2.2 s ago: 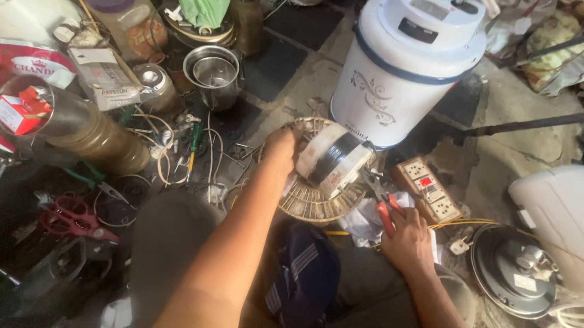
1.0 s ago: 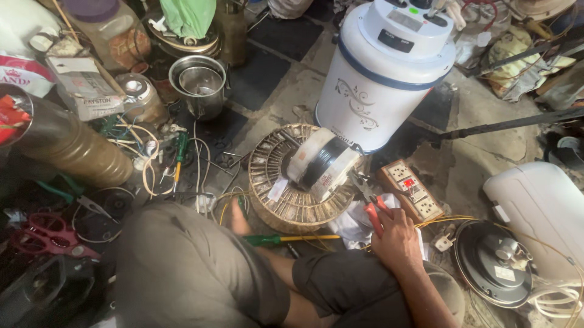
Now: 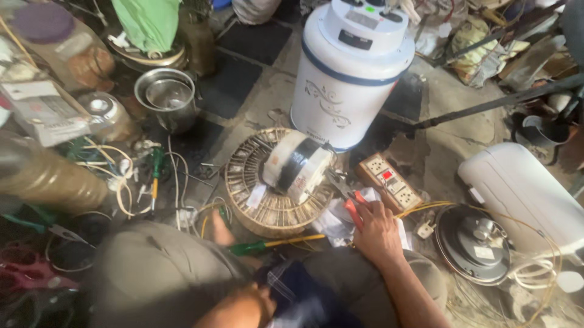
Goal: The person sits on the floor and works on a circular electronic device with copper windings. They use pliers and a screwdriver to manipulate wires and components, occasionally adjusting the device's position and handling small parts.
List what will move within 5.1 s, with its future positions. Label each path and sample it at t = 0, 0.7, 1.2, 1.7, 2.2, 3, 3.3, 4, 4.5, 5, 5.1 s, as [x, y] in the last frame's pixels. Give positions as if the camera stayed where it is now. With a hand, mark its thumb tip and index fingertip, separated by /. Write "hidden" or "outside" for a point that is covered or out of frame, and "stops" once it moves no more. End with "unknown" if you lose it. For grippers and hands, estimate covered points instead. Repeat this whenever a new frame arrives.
red-handled pliers: [349, 199] [364, 211] [344, 203] [357, 202] [312, 256] [316, 238] [327, 243] [336, 240] [333, 238] [334, 234] [338, 222]
dark blue checked cloth: [297, 293] [284, 257] stops
left hand: [301, 243]/[310, 230] [264, 140]/[272, 140] [262, 133]/[269, 141] [260, 144]/[269, 141] [251, 145]/[261, 151] [256, 146]/[263, 151] [253, 143]/[260, 150] [255, 144]/[261, 155] [253, 149]/[255, 149] [255, 145]/[262, 146] [257, 146]/[262, 147]
right hand: [357, 220]/[355, 205] [342, 221]/[347, 216] [327, 204]/[330, 202] [334, 209]/[338, 208] [306, 249]/[302, 252] [318, 232]/[315, 236] [311, 238]/[308, 240] [318, 238]/[313, 238] [315, 237]/[310, 238] [316, 237]/[320, 229] [321, 232]/[328, 220]

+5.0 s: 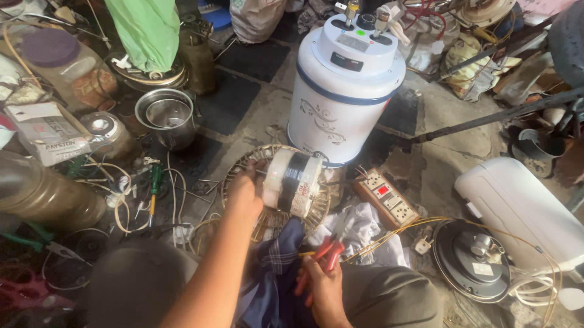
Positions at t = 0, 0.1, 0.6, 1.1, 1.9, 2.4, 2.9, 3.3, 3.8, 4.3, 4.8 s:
red-handled pliers: [328, 252] [331, 240] [376, 205] [366, 203] [300, 261] [337, 263] [358, 234] [351, 229] [350, 229] [347, 228] [345, 230]
right hand: [309, 256]/[314, 247] [314, 250]/[322, 238] [341, 209]/[348, 204] [342, 220]/[346, 218] [297, 258]/[290, 265] [321, 273]/[323, 261] [368, 259]/[366, 239] [370, 247]/[359, 220] [366, 244]/[362, 225] [366, 247]/[358, 225] [358, 248]/[362, 235]

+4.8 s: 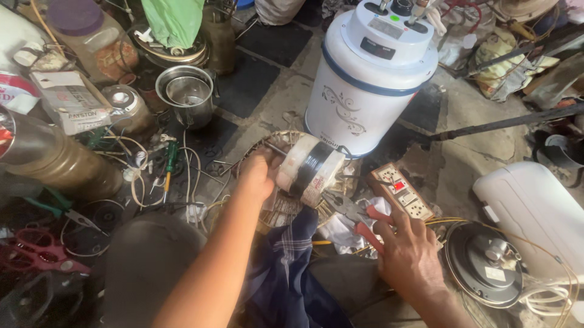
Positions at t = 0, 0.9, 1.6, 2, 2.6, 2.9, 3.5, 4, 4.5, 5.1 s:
red-handled pliers: [360, 218] [351, 231] [377, 218] [372, 208] [367, 199] [366, 196] [363, 203] [367, 195] [371, 211] [370, 212]
left hand: [268, 146]/[277, 143] [278, 156]/[284, 151] [269, 151]/[277, 145] [274, 140]/[275, 144] [323, 146]/[300, 137] [322, 149]/[295, 137] [320, 147]/[298, 136] [321, 145]/[303, 138] [266, 136]/[260, 131] [273, 137]/[274, 145]
right hand: [371, 237]/[376, 224] [369, 268]/[359, 228] [382, 233]/[381, 218] [381, 223]/[380, 207] [379, 216]/[374, 199] [374, 211]/[374, 194] [376, 224]/[369, 200] [379, 215]/[380, 210] [381, 229]/[377, 211] [384, 235]/[377, 212]

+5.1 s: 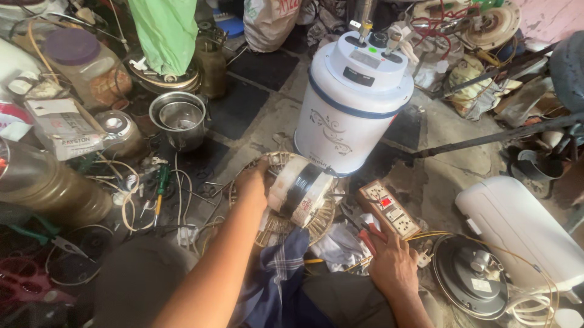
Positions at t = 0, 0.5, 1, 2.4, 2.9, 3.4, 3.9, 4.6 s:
white electric motor with black band: [299, 190] [298, 190] [301, 191] [302, 188] [302, 191] [306, 191] [285, 182] [279, 181]
dark blue checked cloth: [278, 278] [278, 278] [278, 278] [278, 278] [278, 278] [278, 278] [278, 278] [277, 316]
left hand: [266, 158]/[267, 166] [259, 162]/[265, 161] [260, 167]/[267, 167] [267, 159]/[268, 166] [263, 167]/[271, 162] [267, 167]/[274, 167] [246, 160]/[245, 169] [239, 156]/[244, 165]

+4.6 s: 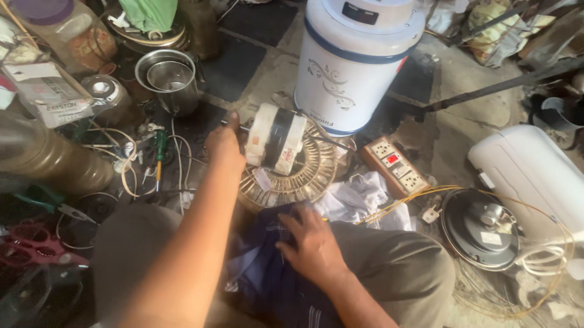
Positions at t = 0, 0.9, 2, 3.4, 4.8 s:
dark blue checked cloth: [272, 264] [266, 293] [293, 264] stops
yellow test lead with probes and plug: [429, 190] [429, 190] [318, 218] [337, 254] [266, 246]
left hand: [232, 113]/[238, 122] [272, 280]/[269, 278] [203, 161]/[206, 160] [215, 231]/[232, 225] [121, 218]/[143, 200]
right hand: [284, 242]/[285, 217] [321, 250]/[315, 239] [312, 249]/[307, 239] [236, 304]/[237, 286] [427, 231]/[430, 220]

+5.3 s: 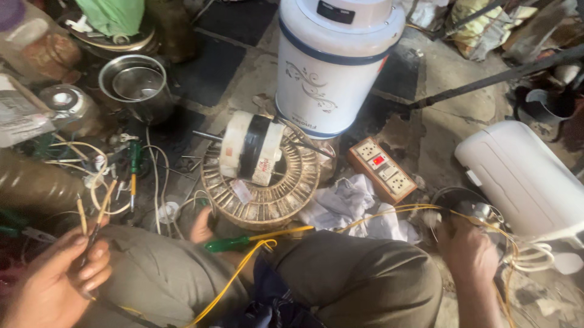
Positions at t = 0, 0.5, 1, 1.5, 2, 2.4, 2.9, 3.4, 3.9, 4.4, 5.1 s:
yellow test lead with probes and plug: [245, 260] [247, 254] [294, 261] [333, 290] [321, 258] [323, 257] [324, 284] [313, 306] [346, 280] [364, 276] [357, 249]
left hand: [78, 244]/[104, 225] [83, 241]/[105, 223] [140, 239]/[148, 234] [285, 229]/[283, 226] [235, 222]/[235, 216] [232, 224]/[232, 218] [228, 224]/[228, 223] [261, 221]/[261, 218] [286, 214]/[284, 193] [313, 216]/[312, 198] [312, 217]/[313, 201]
right hand: [437, 221]/[448, 224] [413, 176]/[415, 174] [396, 192]/[399, 189] [307, 225]/[299, 218] [334, 159]/[331, 155] [332, 156]/[334, 156] [344, 161]/[336, 162] [327, 211]/[320, 210] [384, 179]/[374, 179] [366, 186]/[366, 182] [365, 187]/[366, 182]

